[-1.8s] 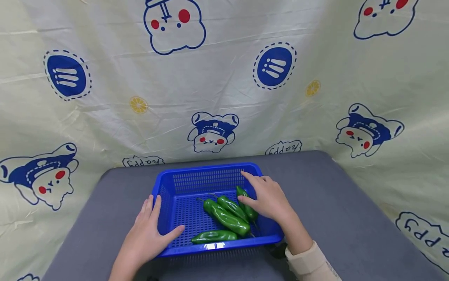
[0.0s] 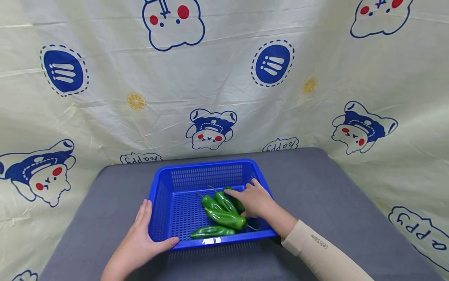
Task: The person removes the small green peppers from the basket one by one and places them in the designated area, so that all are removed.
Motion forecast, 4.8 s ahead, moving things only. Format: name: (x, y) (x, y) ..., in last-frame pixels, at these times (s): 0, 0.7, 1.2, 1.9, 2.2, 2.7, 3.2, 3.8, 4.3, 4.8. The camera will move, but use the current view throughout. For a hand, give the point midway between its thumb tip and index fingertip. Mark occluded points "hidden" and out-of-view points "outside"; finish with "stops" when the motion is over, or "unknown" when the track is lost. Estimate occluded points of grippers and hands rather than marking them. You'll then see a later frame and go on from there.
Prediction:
green pepper: (237, 202) (235, 194) (233, 189) (234, 182) (242, 176) (273, 172) (281, 185) (283, 191) (289, 193) (282, 194)
right hand: (240, 204) (237, 195) (234, 191) (236, 183) (246, 176) (280, 171) (286, 184) (287, 191) (298, 188) (276, 172)

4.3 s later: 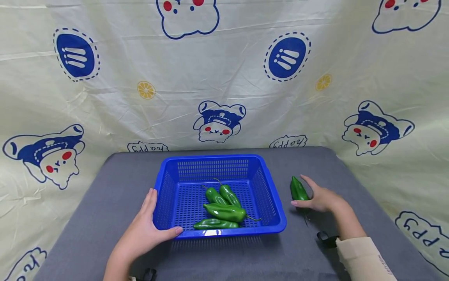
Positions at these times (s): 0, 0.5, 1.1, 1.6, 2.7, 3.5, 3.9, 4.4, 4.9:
large green pepper: (226, 212) (226, 212) (226, 212) (226, 212) (227, 211) (234, 187) (249, 176) (278, 172) (291, 179)
right hand: (304, 187) (283, 169) (247, 190) (237, 205) (236, 213) (237, 189) (251, 178) (277, 173) (292, 177)

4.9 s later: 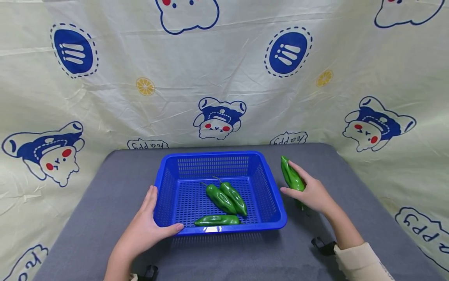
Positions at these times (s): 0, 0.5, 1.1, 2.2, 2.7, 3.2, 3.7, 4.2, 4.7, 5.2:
large green pepper: (292, 176) (286, 185) (286, 191) stops
right hand: (292, 174) (285, 183) (285, 191) (265, 171) (234, 193) (226, 211) (227, 217) (228, 220) (229, 220) (231, 215)

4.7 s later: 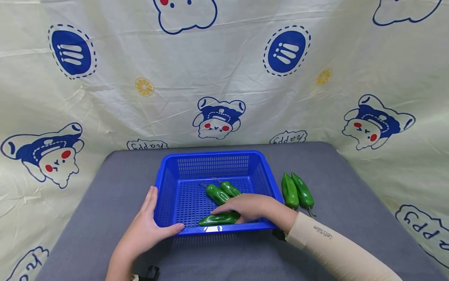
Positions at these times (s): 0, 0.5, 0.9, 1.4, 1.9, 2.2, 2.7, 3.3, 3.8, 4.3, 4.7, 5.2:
slender green pepper: (220, 219) (221, 215) (226, 197) (235, 188) (256, 177) (277, 173) (304, 175) (320, 183) (320, 189) stops
right hand: (229, 219) (231, 214) (236, 196) (245, 188) (266, 176) (285, 174) (310, 175) (326, 183) (326, 189) (328, 187) (318, 171) (277, 158)

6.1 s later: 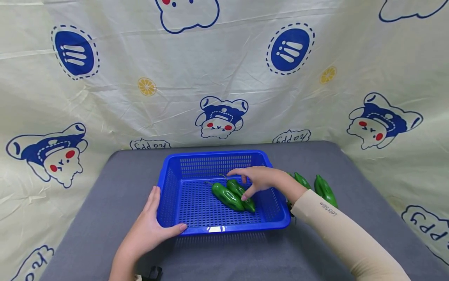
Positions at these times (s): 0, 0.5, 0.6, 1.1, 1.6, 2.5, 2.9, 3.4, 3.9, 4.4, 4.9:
green pepper: (241, 195) (241, 194) (240, 194) (240, 194) (240, 194) (241, 193) (240, 184) (250, 177) (276, 172) (298, 174) (315, 176)
right hand: (241, 186) (242, 193) (242, 194) (242, 194) (241, 194) (242, 192) (241, 181) (251, 173) (276, 167) (298, 168) (315, 168)

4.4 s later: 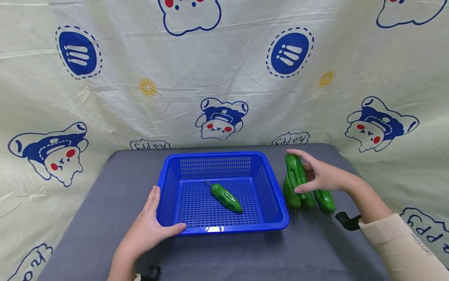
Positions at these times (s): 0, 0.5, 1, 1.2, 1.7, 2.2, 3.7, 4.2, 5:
green pepper: (297, 174) (313, 176) (315, 188) (315, 190) (316, 194) (309, 189) stops
right hand: (297, 169) (313, 170) (314, 182) (315, 186) (315, 190) (307, 175) (239, 170) (232, 187) (228, 198)

